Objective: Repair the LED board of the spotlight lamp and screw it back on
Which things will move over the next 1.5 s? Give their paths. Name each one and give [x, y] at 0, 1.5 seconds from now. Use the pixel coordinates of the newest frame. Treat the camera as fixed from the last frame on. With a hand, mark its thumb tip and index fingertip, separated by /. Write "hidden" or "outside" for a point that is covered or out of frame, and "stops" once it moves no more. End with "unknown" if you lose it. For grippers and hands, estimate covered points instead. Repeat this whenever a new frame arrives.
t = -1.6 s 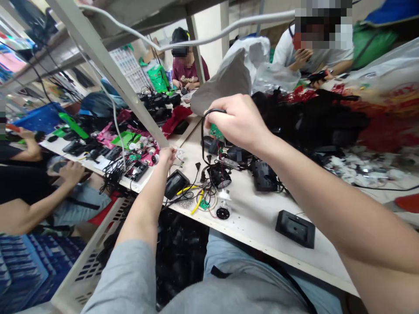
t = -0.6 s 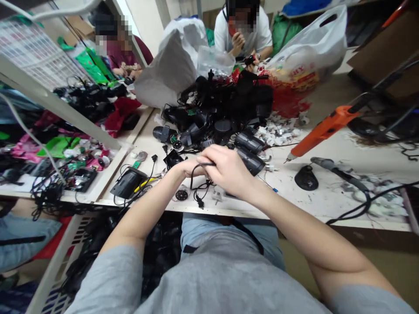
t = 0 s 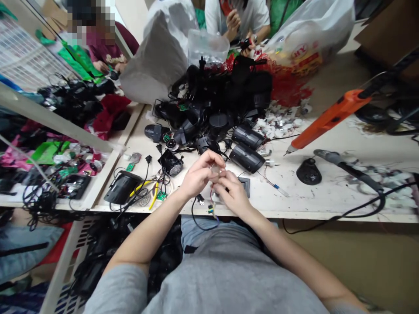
black power cord with plug: [198, 209] [202, 182]
round white LED board assembly: [215, 172] [242, 187]
left hand: [213, 176]/[219, 164] [240, 192]/[240, 182]
right hand: [214, 185]/[212, 185] [254, 185]/[251, 177]

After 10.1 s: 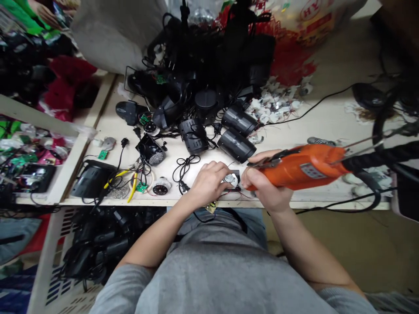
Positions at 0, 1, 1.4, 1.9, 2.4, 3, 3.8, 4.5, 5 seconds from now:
round white LED board assembly: [230, 181] [219, 175] [221, 179] [219, 180] [223, 179] stops
orange electric screwdriver: hidden [331, 130] [347, 110] stops
black and grey soldering iron: hidden [346, 162] [346, 162] [346, 162] [346, 162] [346, 162] [323, 236] [286, 235] [272, 232]
left hand: [231, 182]/[231, 176] [221, 179]/[218, 165] [218, 178]/[214, 172] [218, 176]/[217, 174] [216, 188]/[214, 188] [214, 189]/[218, 188] [216, 196]/[231, 191] [218, 200]/[229, 196] [220, 200]/[229, 197]

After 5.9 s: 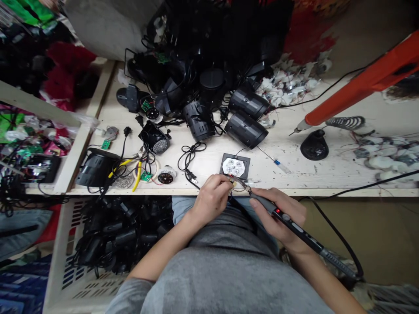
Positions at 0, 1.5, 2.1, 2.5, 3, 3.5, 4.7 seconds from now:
black and grey soldering iron: [288, 222] [392, 175] [375, 244] [332, 224] [358, 197] [340, 191] [308, 231]
left hand: [228, 187]/[235, 189] [227, 180]/[234, 180] [232, 182]/[234, 182] [232, 178]/[234, 178] [236, 177]/[239, 176] [235, 178]/[238, 176] [232, 175]/[234, 177]
right hand: [253, 199]/[251, 192] [360, 163]/[392, 153] [344, 227]/[341, 202] [303, 198]/[299, 187] [336, 173]/[335, 172] [326, 171]/[324, 173] [278, 210]/[280, 206]

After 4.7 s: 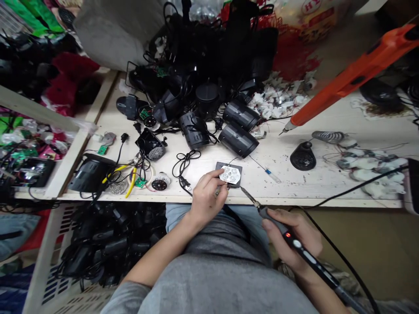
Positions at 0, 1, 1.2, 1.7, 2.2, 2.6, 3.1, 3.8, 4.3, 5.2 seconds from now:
black and grey soldering iron: [293, 241] [281, 234] [278, 231] [276, 230] [282, 234] [292, 237] [298, 243] [300, 243] [299, 239] [295, 238]
left hand: [224, 184]/[226, 186] [225, 184]/[227, 187] [225, 184]/[227, 186] [224, 185]/[226, 188] [224, 185]/[226, 187] [226, 187]/[226, 184] [220, 201]/[228, 196] [223, 187]/[225, 185] [220, 185]/[228, 184] [226, 187]/[232, 174]
right hand: [266, 219]/[268, 215] [255, 212]/[256, 209] [254, 211]/[254, 208] [252, 211]/[253, 207] [257, 214]/[257, 210] [264, 215]/[265, 209] [268, 219]/[272, 213] [271, 219]/[274, 216] [271, 215]/[274, 213] [267, 216]/[269, 214]

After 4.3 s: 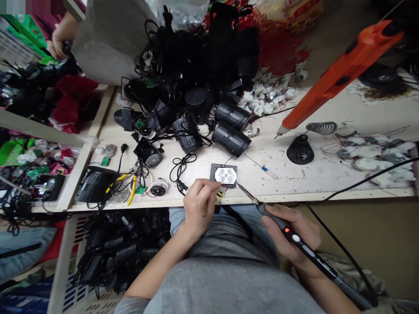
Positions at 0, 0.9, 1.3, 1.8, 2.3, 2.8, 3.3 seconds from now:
black and grey soldering iron: [293, 236] [289, 234] [287, 233] [289, 233] [283, 228] [280, 226] [286, 230]
left hand: [214, 187]/[222, 185] [221, 188]/[225, 175] [224, 187]/[228, 174] stops
right hand: [265, 214]/[267, 212] [262, 215]/[262, 213] [262, 213]/[261, 212] [262, 213]/[261, 210] [257, 210]/[256, 207] [256, 209]/[256, 207] [260, 210]/[259, 208]

